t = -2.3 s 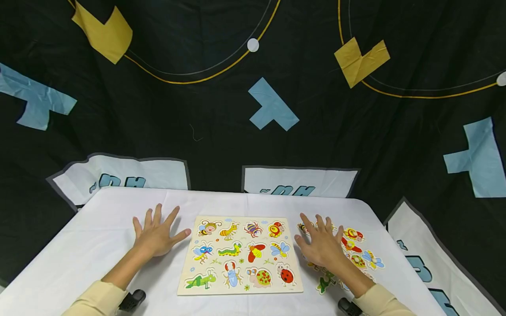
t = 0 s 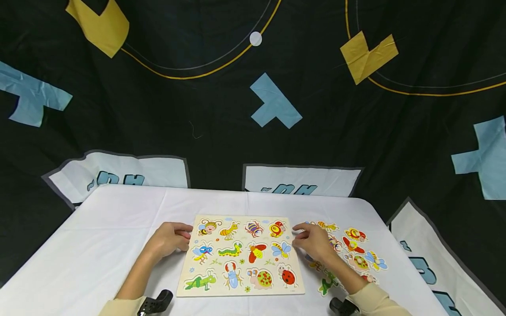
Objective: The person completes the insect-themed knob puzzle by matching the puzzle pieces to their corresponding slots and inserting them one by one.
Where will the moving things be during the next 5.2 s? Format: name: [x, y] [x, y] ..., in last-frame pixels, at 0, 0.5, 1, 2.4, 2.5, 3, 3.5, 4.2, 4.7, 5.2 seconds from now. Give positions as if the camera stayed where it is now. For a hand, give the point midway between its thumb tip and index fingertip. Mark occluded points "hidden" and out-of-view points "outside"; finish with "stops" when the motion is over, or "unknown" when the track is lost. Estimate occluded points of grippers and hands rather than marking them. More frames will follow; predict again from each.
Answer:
bee puzzle piece: [306, 228] [306, 228] [306, 228] [307, 227] [306, 227] [303, 227] [295, 222] [278, 214] [264, 213] [248, 215]
right hand: [287, 235] [297, 224] [303, 222] [302, 226] [302, 226] [300, 224] [290, 220] [274, 213] [259, 211] [243, 214]

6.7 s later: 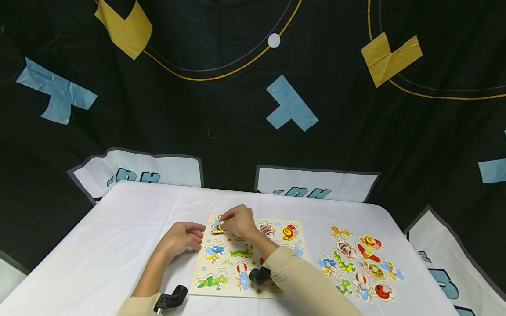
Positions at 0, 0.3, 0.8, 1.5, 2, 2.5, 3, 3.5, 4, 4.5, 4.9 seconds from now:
right hand: [216, 223] [214, 224] [213, 225] [212, 226] [213, 227] [214, 225] [223, 222] [239, 217] [256, 214] [279, 211] [296, 210]

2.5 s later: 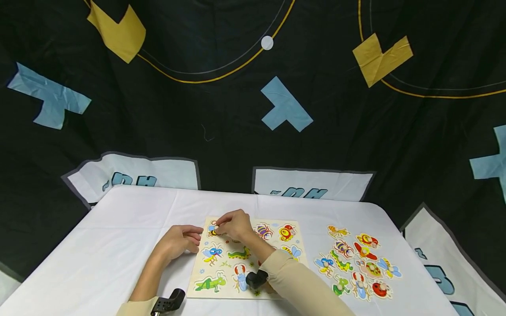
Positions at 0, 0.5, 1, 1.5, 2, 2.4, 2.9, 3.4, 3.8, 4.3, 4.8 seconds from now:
right hand: [211, 227] [220, 224] [236, 219] [253, 216] [276, 212] [293, 211] [309, 212] [321, 217] [325, 221] [329, 225] [329, 227]

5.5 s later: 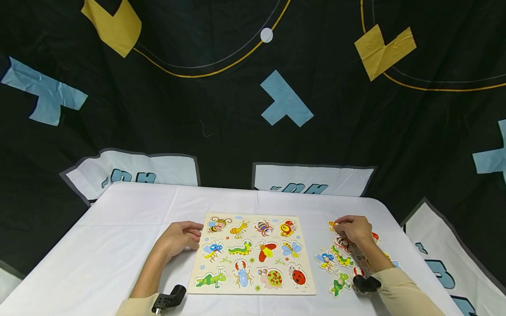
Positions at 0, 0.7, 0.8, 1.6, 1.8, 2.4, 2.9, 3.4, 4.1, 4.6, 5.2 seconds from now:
orange ant puzzle piece: [336, 226] [329, 224] [326, 223] [311, 217] [304, 215] [284, 214] [269, 219] [256, 222] [245, 226] [241, 228] [238, 229]
right hand: [329, 223] [323, 220] [321, 219] [305, 213] [298, 212] [278, 211] [263, 216] [250, 219] [239, 224] [235, 225] [233, 228]

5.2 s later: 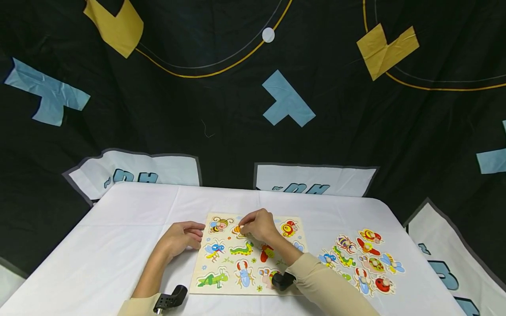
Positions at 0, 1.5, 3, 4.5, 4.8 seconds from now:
right hand: [235, 228] [235, 225] [290, 220] [332, 233] [335, 237]

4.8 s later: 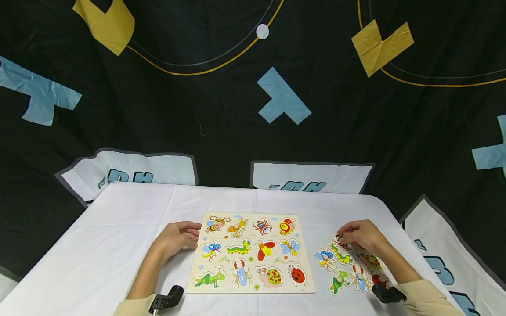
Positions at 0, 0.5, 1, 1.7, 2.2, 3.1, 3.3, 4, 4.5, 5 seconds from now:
striped spider puzzle piece: [342, 241] [343, 241] [342, 241] [338, 237] [331, 233] [308, 227] [302, 225] [284, 223] [272, 223] [263, 225]
right hand: [332, 235] [334, 239] [336, 239] [333, 235] [324, 229] [301, 224] [295, 222] [277, 220] [266, 220] [258, 223]

